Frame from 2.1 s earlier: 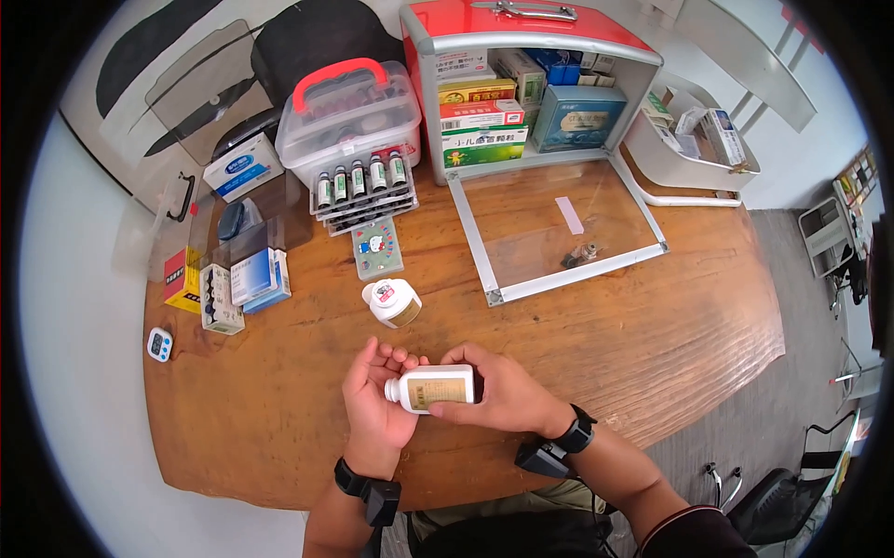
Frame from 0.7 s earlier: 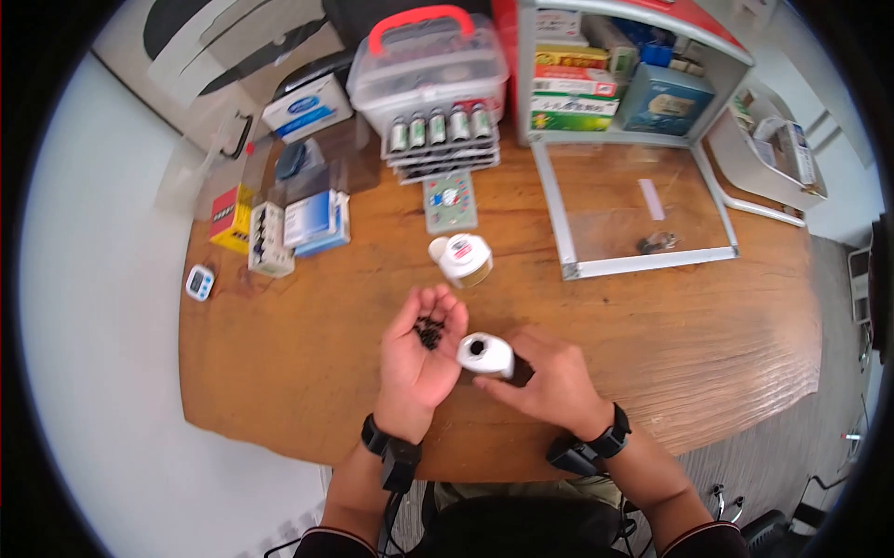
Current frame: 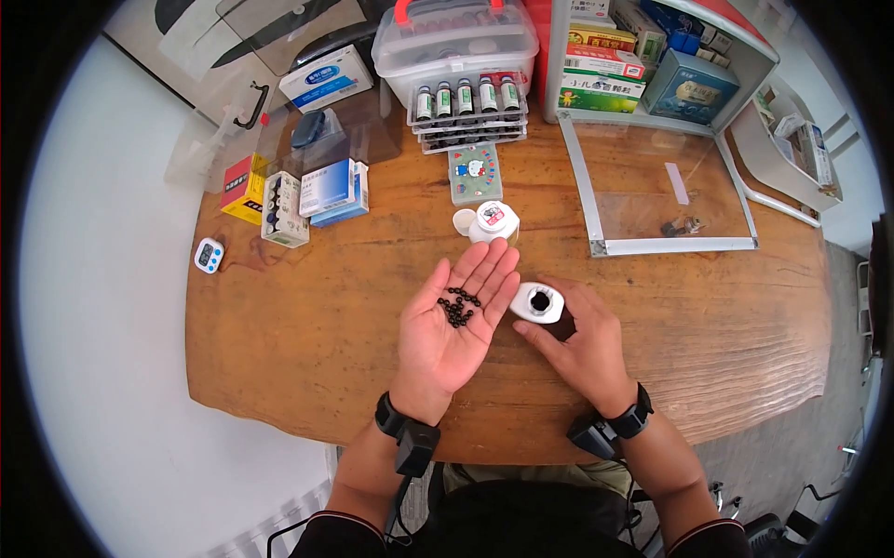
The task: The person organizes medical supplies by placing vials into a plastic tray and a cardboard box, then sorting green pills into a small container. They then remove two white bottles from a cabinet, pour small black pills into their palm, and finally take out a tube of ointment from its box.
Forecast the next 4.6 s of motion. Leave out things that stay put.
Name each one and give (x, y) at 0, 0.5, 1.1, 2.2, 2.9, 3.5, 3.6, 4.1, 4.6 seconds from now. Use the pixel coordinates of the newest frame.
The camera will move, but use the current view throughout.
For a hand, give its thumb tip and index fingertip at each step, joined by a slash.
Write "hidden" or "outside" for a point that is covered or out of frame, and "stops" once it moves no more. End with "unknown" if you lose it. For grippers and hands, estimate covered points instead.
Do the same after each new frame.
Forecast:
handful of small black pills: (458, 307) (451, 310) (454, 323) (450, 320) (454, 323) (450, 323) (454, 323) (457, 328) (462, 332)
left hand: (439, 264)/(480, 244) (426, 264)/(480, 239) (429, 270)/(490, 248) (423, 266)/(477, 244) (422, 265)/(483, 245) (418, 265)/(477, 243) (422, 266)/(482, 245) (412, 263)/(494, 250) (418, 264)/(510, 255)
right hand: (521, 328)/(543, 284) (542, 338)/(555, 295) (481, 325)/(478, 303) (516, 304)/(519, 289) (483, 338)/(480, 320) (543, 302)/(553, 292) (547, 301)/(552, 291) (482, 332)/(473, 311) (482, 324)/(481, 307)

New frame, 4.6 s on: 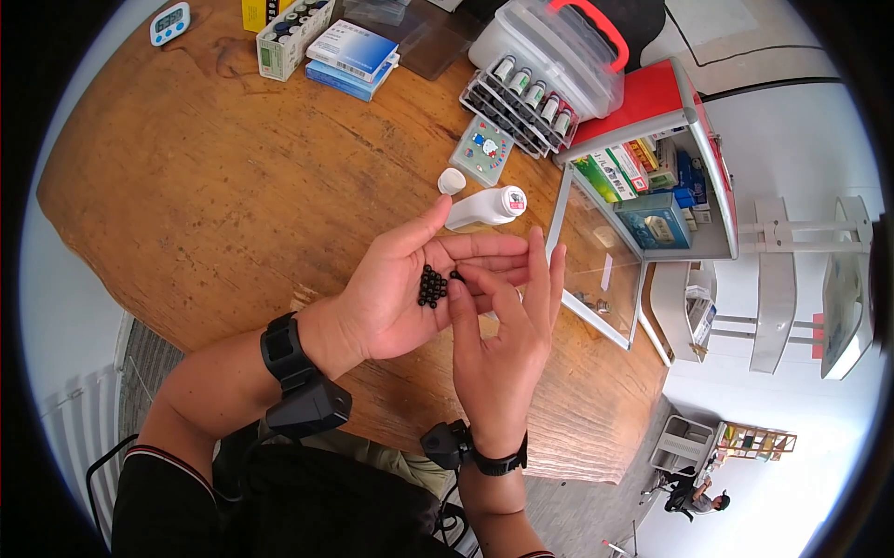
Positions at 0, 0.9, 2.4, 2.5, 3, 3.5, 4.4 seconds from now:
handful of small black pills: (433, 286) (420, 270) (426, 284) (427, 284) (424, 278) (419, 271) (419, 272)
left hand: (441, 194)/(524, 247) (424, 183)/(500, 221) (433, 190)/(519, 242) (434, 190)/(518, 243) (434, 183)/(518, 231) (427, 182)/(504, 221) (427, 175)/(513, 221)
right hand: (461, 290)/(474, 274) (521, 311)/(525, 302) (435, 307)/(447, 290) (434, 308)/(446, 292) (479, 310)/(492, 301) (514, 303)/(519, 301) (482, 309)/(507, 293)

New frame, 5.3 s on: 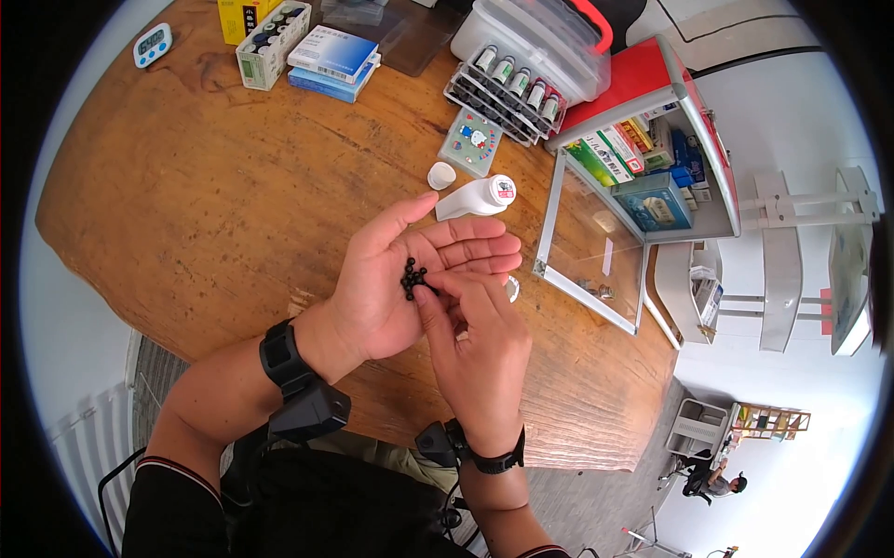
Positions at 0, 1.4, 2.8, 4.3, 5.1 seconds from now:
right hand: (423, 296)/(432, 282) (502, 297)/(515, 287) (509, 299)/(522, 286) (422, 301)/(432, 285) (421, 304)/(431, 286)

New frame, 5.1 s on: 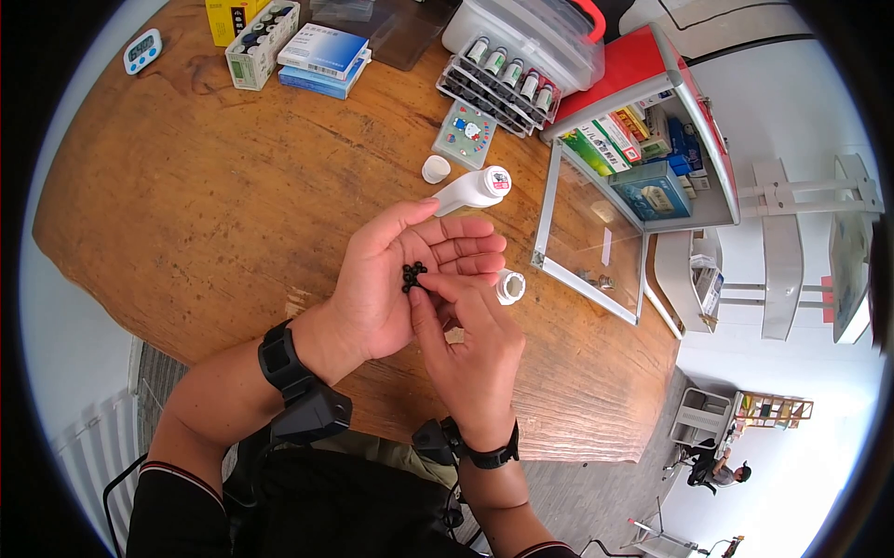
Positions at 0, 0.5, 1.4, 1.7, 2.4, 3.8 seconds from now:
handful of small black pills: (413, 276) (414, 276) (416, 275) (415, 268) (422, 285) (477, 352)
left hand: (421, 195)/(487, 227) (419, 194)/(481, 221) (421, 195)/(480, 222) (414, 185)/(475, 211) (422, 200)/(474, 209) (471, 355)/(487, 342)
right hand: (417, 299)/(427, 280) (528, 296)/(536, 287) (527, 292)/(540, 278) (420, 319)/(433, 306) (451, 242)/(424, 216) (492, 304)/(445, 294)

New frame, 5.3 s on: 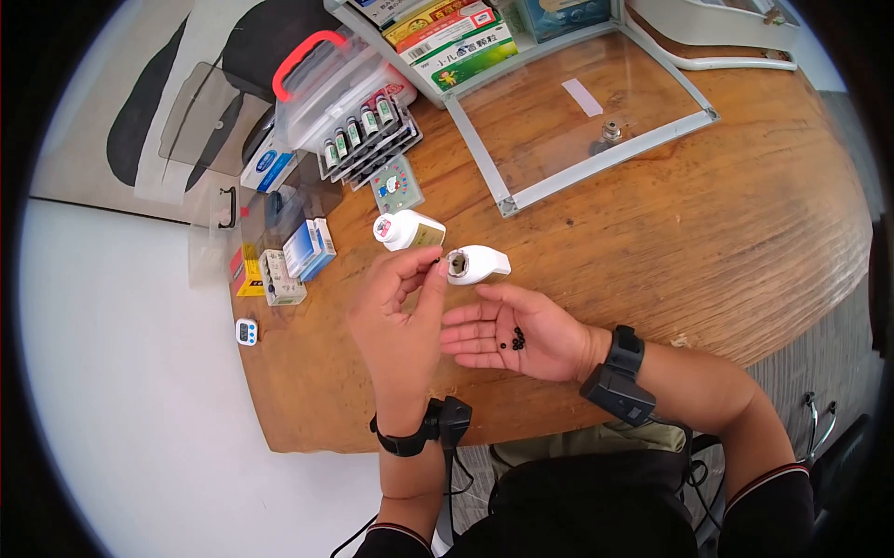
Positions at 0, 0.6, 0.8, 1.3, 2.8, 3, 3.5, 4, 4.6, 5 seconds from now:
left hand: (439, 266)/(431, 251) (437, 272)/(434, 245) (441, 276)/(440, 248) (515, 356)/(513, 330) (452, 275)/(447, 246) (464, 323)/(455, 295) (522, 357)/(522, 341) (511, 339)/(511, 325) (454, 248)/(449, 235) (449, 261)/(442, 244)

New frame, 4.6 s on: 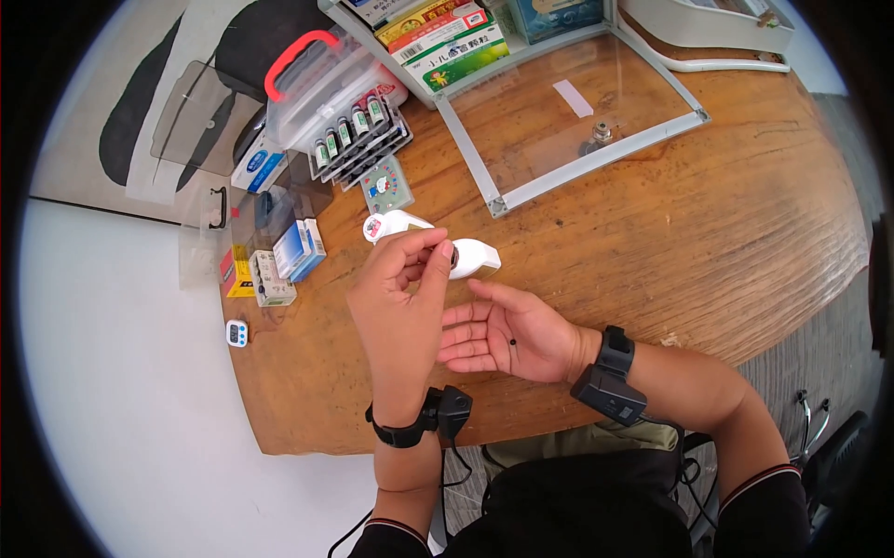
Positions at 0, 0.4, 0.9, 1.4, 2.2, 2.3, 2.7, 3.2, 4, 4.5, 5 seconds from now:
white pill bottle with gold label: (475, 258) (475, 258) (475, 258) (475, 258) (475, 258) (475, 258) (475, 258) (475, 258) (448, 288) (452, 299) (454, 305)
white bottle cap with sticker: hidden hidden hidden hidden hidden hidden (313, 268) (367, 253) (363, 309) (360, 308) (348, 316)
left hand: (444, 247)/(439, 235) (439, 260)/(432, 243) (508, 351)/(507, 340) (433, 263)/(428, 248) outside outside (368, 341)/(358, 303) (390, 259)/(377, 239) (399, 318)/(385, 284) (398, 314)/(383, 273) (382, 319)/(370, 274)
right hand: (475, 279)/(438, 323) (474, 277)/(439, 323) (475, 279)/(435, 328) (472, 278)/(436, 326) (470, 285)/(433, 327) (470, 285)/(432, 327) (465, 291)/(438, 333) (487, 292)/(506, 241) (441, 323)/(436, 274) (442, 324)/(427, 274) (442, 341)/(432, 284)

